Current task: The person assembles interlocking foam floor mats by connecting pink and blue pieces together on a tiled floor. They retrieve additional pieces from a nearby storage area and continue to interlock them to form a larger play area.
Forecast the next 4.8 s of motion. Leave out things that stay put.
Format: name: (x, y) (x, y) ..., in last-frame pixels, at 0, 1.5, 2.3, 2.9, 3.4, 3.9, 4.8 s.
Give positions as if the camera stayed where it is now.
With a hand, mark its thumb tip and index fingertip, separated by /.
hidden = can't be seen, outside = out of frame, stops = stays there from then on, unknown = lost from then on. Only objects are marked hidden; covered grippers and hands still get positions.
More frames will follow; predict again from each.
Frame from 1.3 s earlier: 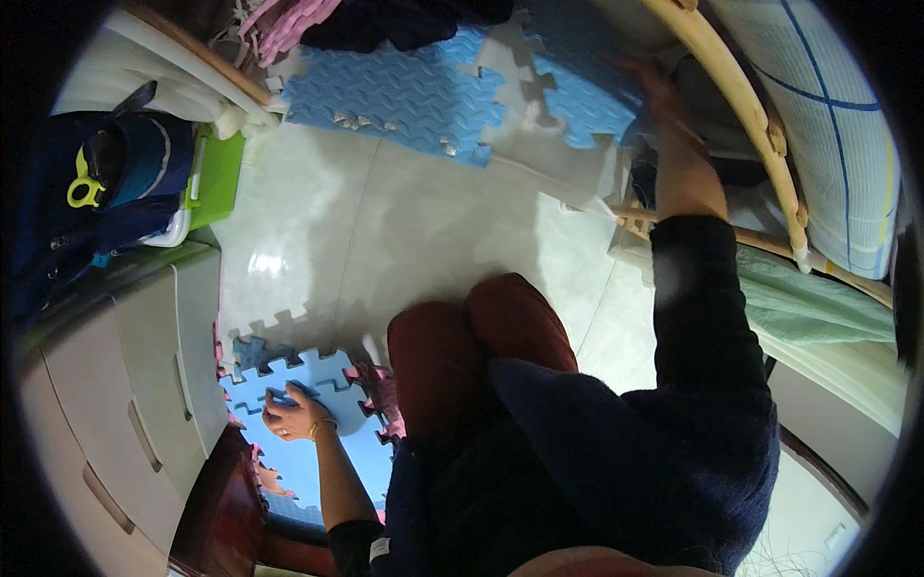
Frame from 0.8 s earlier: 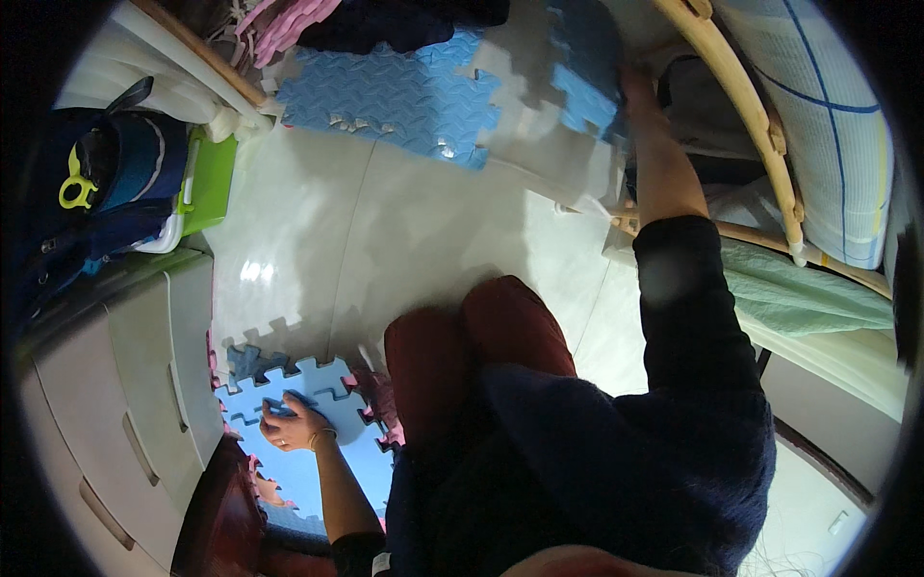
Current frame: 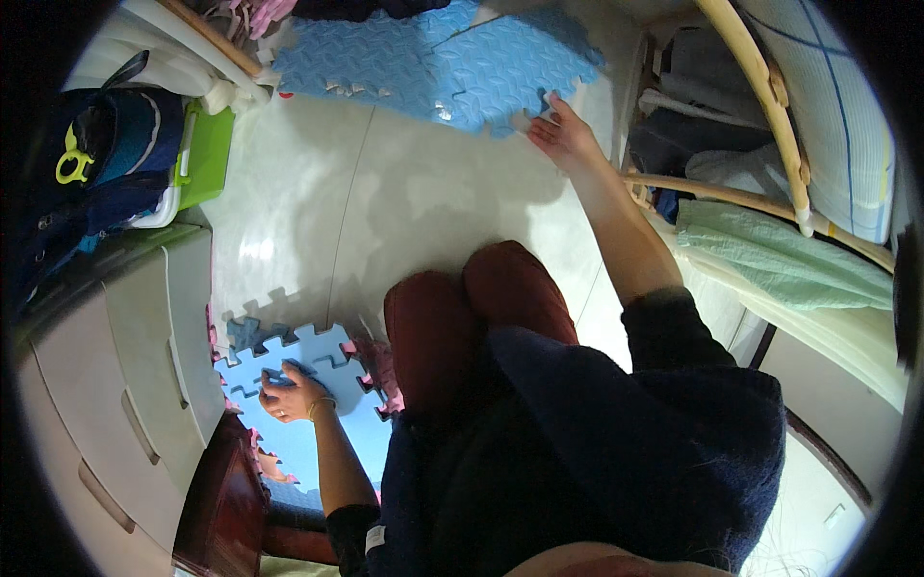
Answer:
narrow blue foam mat piece: (517, 65) (531, 23) (510, 13) (534, 6) stops
narrow pink foam mat piece with gray strip: hidden hidden hidden outside (333, 14) (432, 67) (614, 59)
right hand: (550, 92)/(547, 105) (561, 31)/(566, 29) (546, 24)/(567, 12) outside outside (401, 167)/(385, 147) (634, 64)/(646, 66)

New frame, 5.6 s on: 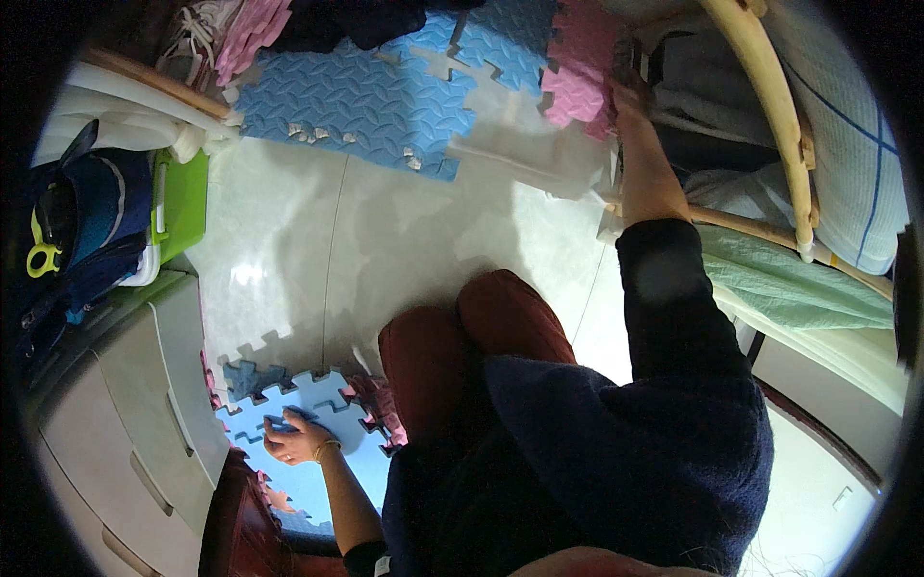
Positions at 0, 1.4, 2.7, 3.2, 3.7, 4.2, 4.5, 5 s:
narrow blue foam mat piece: (508, 39) (527, 29) (515, 32) stops
narrow pink foam mat piece with gray strip: (585, 65) (591, 55) (587, 62) (581, 57) (579, 61) (596, 39) (590, 37) (584, 55)
left hand: (283, 406)/(263, 419) (495, 79)/(501, 47) (505, 82)/(501, 45) (498, 82)/(492, 48) (495, 82)/(489, 49) (500, 80)/(494, 48) (483, 113)/(470, 74) (285, 386)/(255, 389)
right hand: (611, 68)/(634, 62) (612, 69)/(630, 59) (562, 5)/outside (551, 5)/outside (554, 9)/outside (553, 39)/(562, 35) (528, 86)/(543, 59) (405, 154)/(392, 108)

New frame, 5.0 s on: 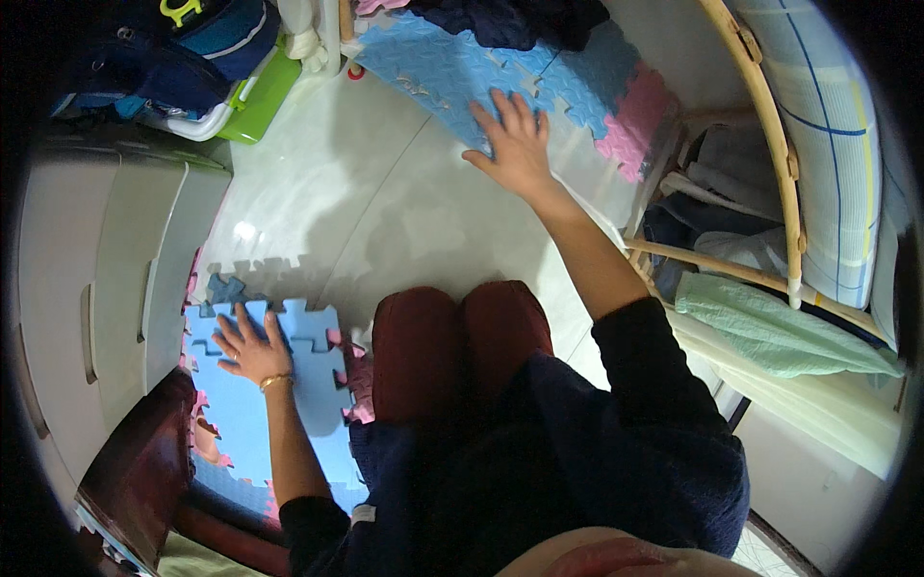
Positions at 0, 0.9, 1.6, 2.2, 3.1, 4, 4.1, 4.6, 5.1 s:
large pink foam mat tile: hidden hidden hidden outside (524, 311) (564, 152) (564, 150) (575, 151) (579, 157)
large worn blue foam mat tile: (440, 79) (451, 70) (445, 66) (462, 73) stops
left hand: (267, 316)/(236, 306) (270, 315)/(243, 306) (287, 337)/(248, 312) (294, 345)/(261, 320) (333, 309)/(299, 278) (500, 121)/(495, 98) (500, 119)/(495, 96) (511, 117)/(505, 93) (509, 128)/(500, 113)
right hand: (477, 144)/(484, 101) (485, 121)/(464, 93) (453, 112)/(464, 63) outside (606, 357)/(612, 353) (586, 219)/(615, 179) (584, 218)/(609, 176) (613, 217)/(602, 187) (617, 213)/(606, 195)

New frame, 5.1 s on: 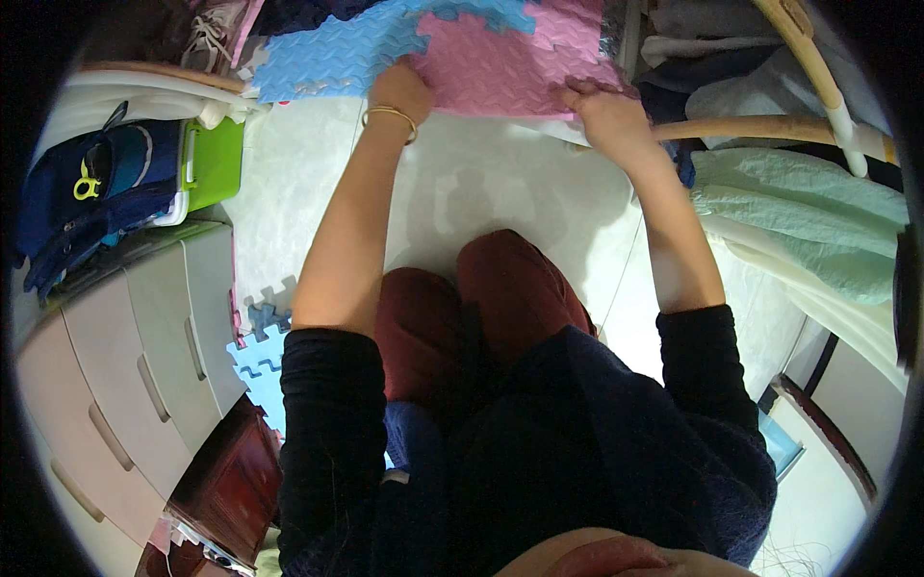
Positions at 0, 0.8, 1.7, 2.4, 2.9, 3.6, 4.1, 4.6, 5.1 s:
large pink foam mat tile: (508, 66) (512, 74) (539, 70) (546, 78) (541, 78) (537, 75) (533, 70) (533, 72) (556, 55)
left hand: (420, 75)/(409, 66) (482, 103)/(456, 64) (509, 115)/(467, 61) (483, 89)/(500, 60) (484, 92)/(518, 62) (489, 119)/(506, 65) (484, 129)/(506, 62) (530, 83)/(514, 37) (280, 344)/(253, 347)
right hand: (583, 108)/(561, 93) (602, 128)/(597, 121) (595, 125)/(574, 101) (570, 124)/(568, 105) (633, 134)/(629, 117) (606, 101)/(599, 79) (579, 117)/(570, 68) (574, 113)/(573, 59) (575, 232)/(584, 205)

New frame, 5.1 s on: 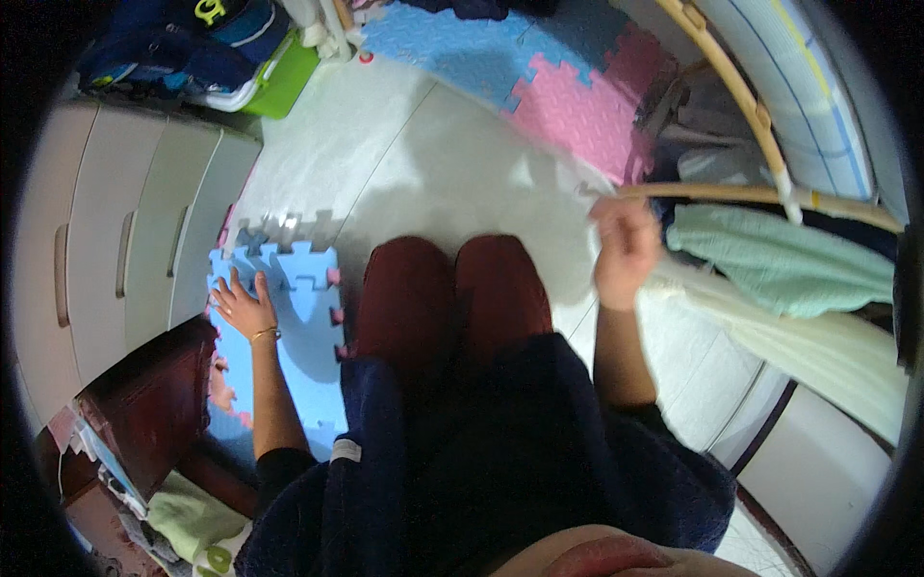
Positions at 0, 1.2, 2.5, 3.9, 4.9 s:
bunch of pink and blue foam mat pieces: outside outside outside (449, 182) (486, 238)
left hand: (260, 273)/(231, 265) (291, 291)/(256, 286) (285, 311)/(250, 301) (288, 288)/(255, 283) (401, 294)/(394, 258)
right hand: (596, 222)/(608, 203) outside outside (486, 173)/(491, 151) (557, 258)/(548, 231)

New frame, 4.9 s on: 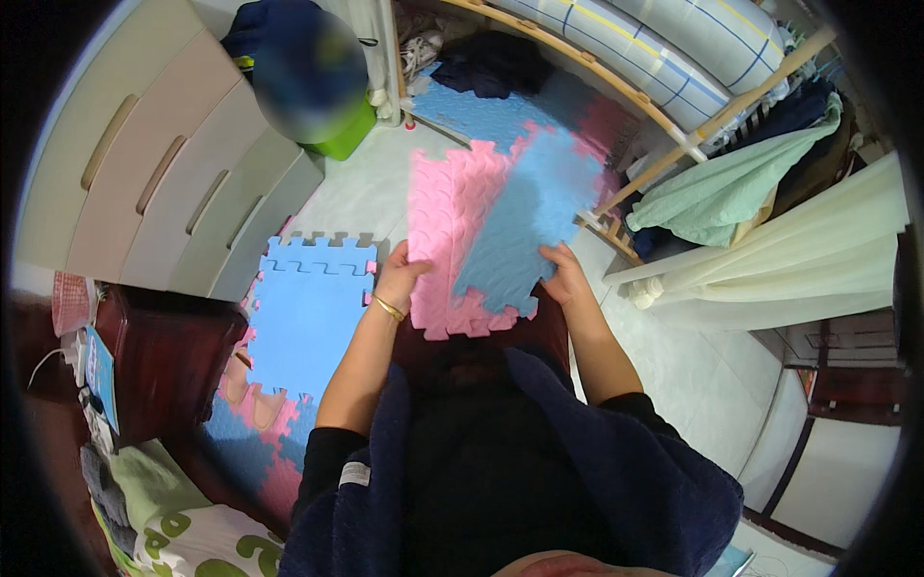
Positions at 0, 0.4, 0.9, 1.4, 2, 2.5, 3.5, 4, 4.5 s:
bunch of pink and blue foam mat pieces: (494, 234) (480, 248) (464, 268) (471, 246) (400, 185) (421, 155) (502, 15) (543, 5) (538, 16)
white-blue plaid pillow: (635, 50) (635, 50) (635, 50) (635, 50) (635, 50) (612, 36) (709, 30) (680, 12) (646, 17)
gray-blue plaid pillow: (707, 29) (707, 29) (707, 29) (707, 29) (707, 29) (697, 23) (780, 34) (761, 14) (742, 15)
left hand: (431, 264)/(429, 241) (407, 263)/(404, 239) (423, 266)/(417, 248) (396, 293)/(412, 277) (357, 254)/(371, 236) (358, 223)/(374, 207) outside/(463, 1) outside outside
right hand: (544, 246)/(537, 232) (528, 265)/(522, 247) (503, 295)/(490, 275) (490, 277)/(498, 249) (567, 63)/(568, 36) (541, 40)/(551, 32) outside (576, 1)/outside (568, 35)/outside

